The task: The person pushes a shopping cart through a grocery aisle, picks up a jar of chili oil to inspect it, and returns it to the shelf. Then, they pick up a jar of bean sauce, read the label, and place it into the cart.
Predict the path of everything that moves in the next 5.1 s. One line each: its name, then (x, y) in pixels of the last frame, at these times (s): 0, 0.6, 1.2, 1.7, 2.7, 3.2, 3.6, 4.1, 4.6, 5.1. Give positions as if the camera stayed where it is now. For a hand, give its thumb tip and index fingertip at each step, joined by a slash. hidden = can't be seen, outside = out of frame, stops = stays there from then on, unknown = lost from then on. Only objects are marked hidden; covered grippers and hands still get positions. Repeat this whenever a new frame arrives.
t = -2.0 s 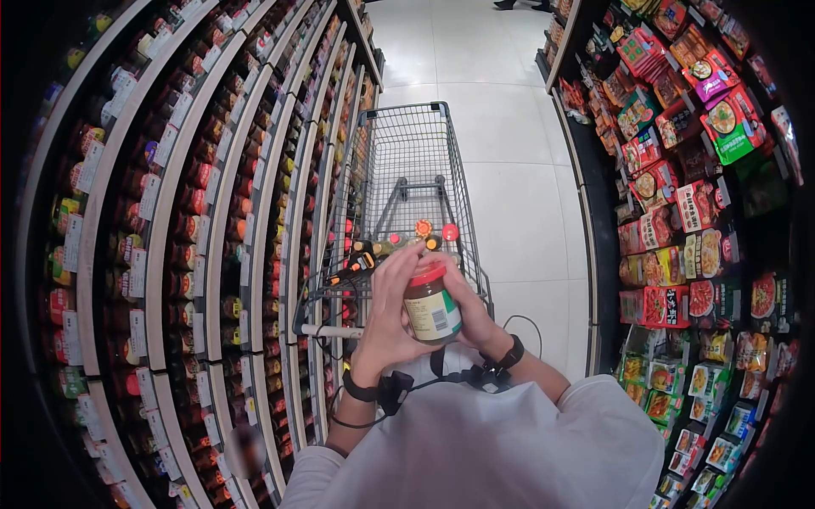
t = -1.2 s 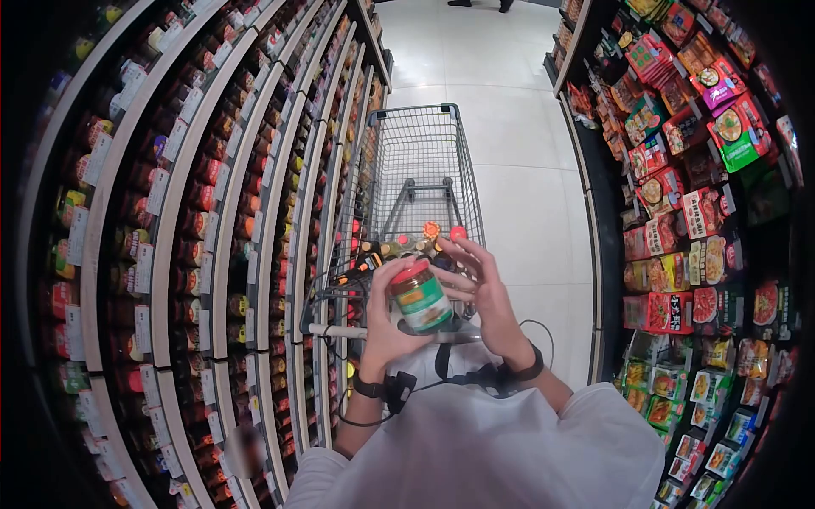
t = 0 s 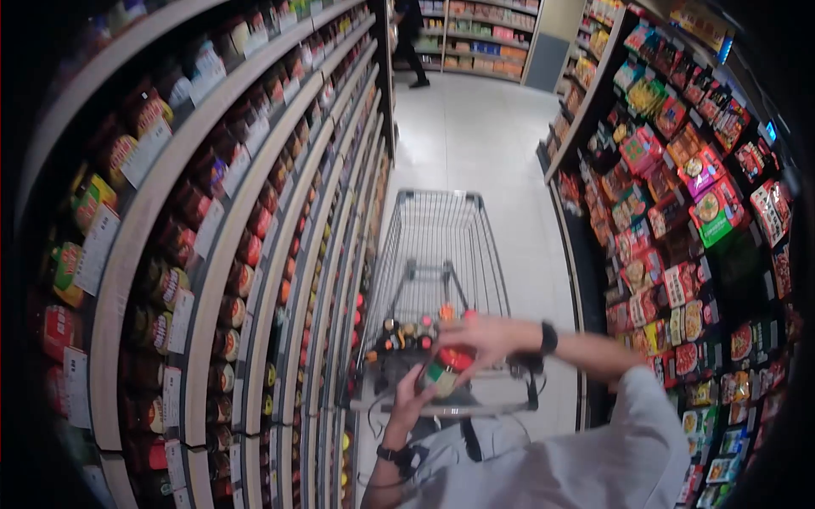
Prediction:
metal shopping cart: (436, 286) (435, 298) (435, 299) (432, 292) (442, 278) (440, 265) (439, 255) (438, 244) (434, 227) (436, 215)
green-label jar with red lid: (447, 368) (430, 272) hidden hidden hidden hidden hidden hidden hidden hidden
left hand: (436, 384)/(430, 362) (410, 382)/(406, 395) (408, 387)/(405, 396) (408, 386)/(406, 394) (419, 371)/(416, 370) (419, 348)/(415, 349) (420, 335)/(417, 337) (420, 311)/(413, 303) (415, 275)/(411, 276) (415, 252)/(412, 255)
right hand: (463, 381)/(439, 348) (430, 277)/(428, 263) (427, 306)/(422, 292) (428, 308)/(425, 298) (496, 377)/(497, 375) (496, 352)/(501, 355) (499, 340)/(505, 346) (496, 318)/(504, 325) (489, 289)/(504, 304) (488, 262)/(497, 271)

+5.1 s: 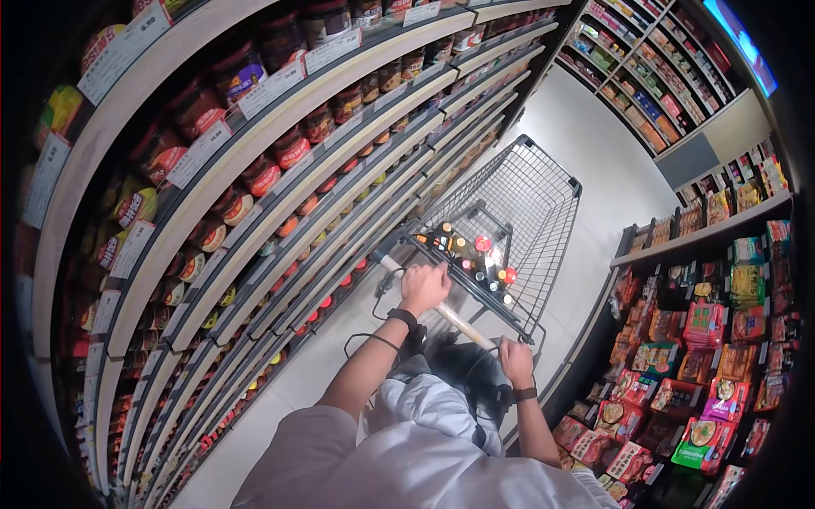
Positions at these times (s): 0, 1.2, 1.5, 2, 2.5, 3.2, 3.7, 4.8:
left hand: (445, 277)/(440, 276) (457, 265)/(452, 263) (457, 266)/(452, 264) (457, 265)/(452, 265) (457, 265)/(453, 264) (458, 252)/(458, 243) (352, 163)/(346, 125) (311, 162)/(317, 144)
right hand: (503, 338)/(504, 350) (514, 323)/(513, 336) (514, 323)/(514, 335) (515, 323)/(515, 335) (516, 323)/(515, 335) (516, 323)/(516, 334) (522, 321)/(523, 334) (524, 321)/(523, 331)

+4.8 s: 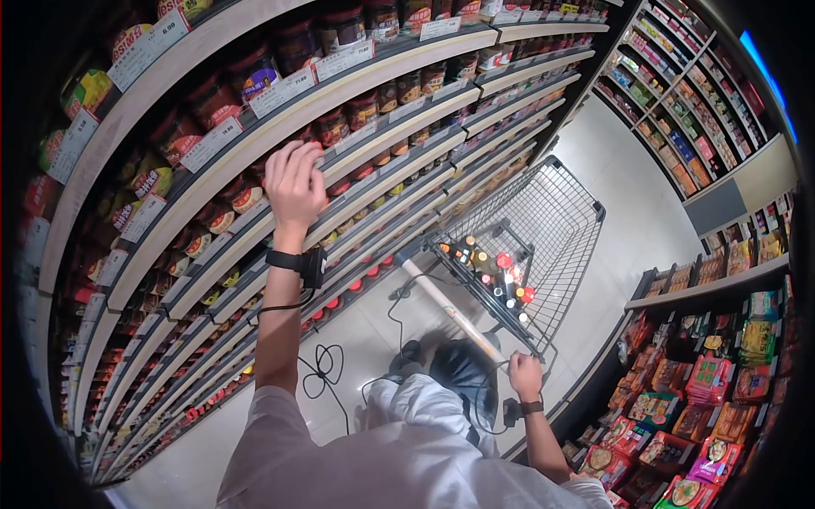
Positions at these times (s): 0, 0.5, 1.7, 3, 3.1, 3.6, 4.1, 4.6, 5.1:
metal shopping cart: (520, 252) (521, 252) (519, 247) (562, 257) (564, 256) (561, 254) (551, 259) (583, 266) (583, 266)
brown-label bean sauce jar with red lid: hidden hidden (342, 141) (563, 355) (578, 367) (601, 366) (613, 357) (591, 347) (569, 349)
left hand: (313, 164)/(320, 148) (346, 121)/(325, 100) (351, 155)/(354, 129) (485, 331)/(485, 321) (475, 333)/(472, 326) (466, 329)/(457, 326) (463, 332)/(456, 330) (510, 349)/(529, 310) (563, 371)/(619, 321)
right hand: (516, 352)/(515, 363) (515, 353)/(514, 362) (516, 353)/(514, 363) (553, 399)/(643, 373) (569, 416)/(669, 392) (584, 413)/(685, 375) (594, 400)/(686, 340) (582, 385)/(658, 333) (558, 387)/(632, 332)

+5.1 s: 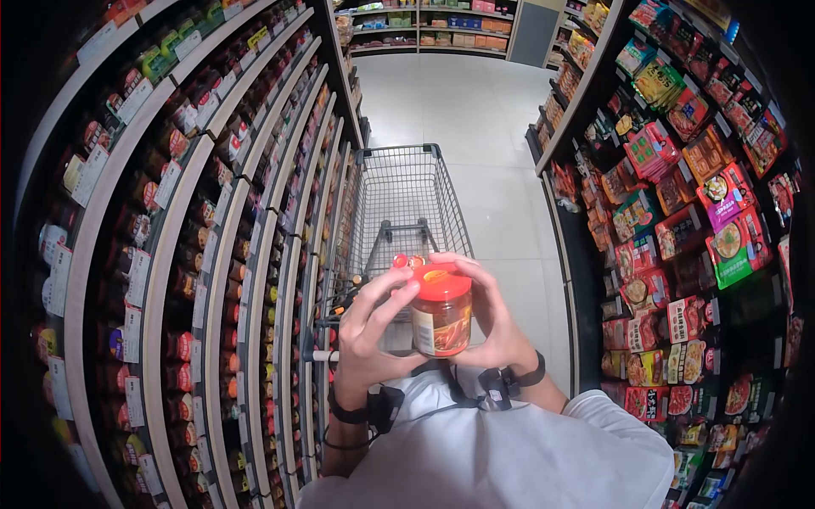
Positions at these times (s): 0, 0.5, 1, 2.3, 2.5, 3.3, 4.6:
metal shopping cart: (401, 229) (401, 229) (401, 229) (401, 229) (401, 229) (401, 229) (382, 227)
brown-label bean sauce jar with red lid: (441, 312) (459, 311) (463, 314) (429, 325) (429, 320) (431, 316) (407, 228)
left hand: (438, 342)/(413, 280) (462, 344)/(432, 275) (459, 337)/(440, 268) (436, 348)/(401, 298) (434, 345)/(400, 297) (440, 339)/(408, 290) (385, 325)/(383, 339)
right hand: (441, 361)/(452, 263) (468, 365)/(464, 251) (490, 293)/(458, 271) (460, 287)/(408, 282) (458, 283)/(410, 277) (460, 286)/(434, 263) (403, 232)/(402, 221)

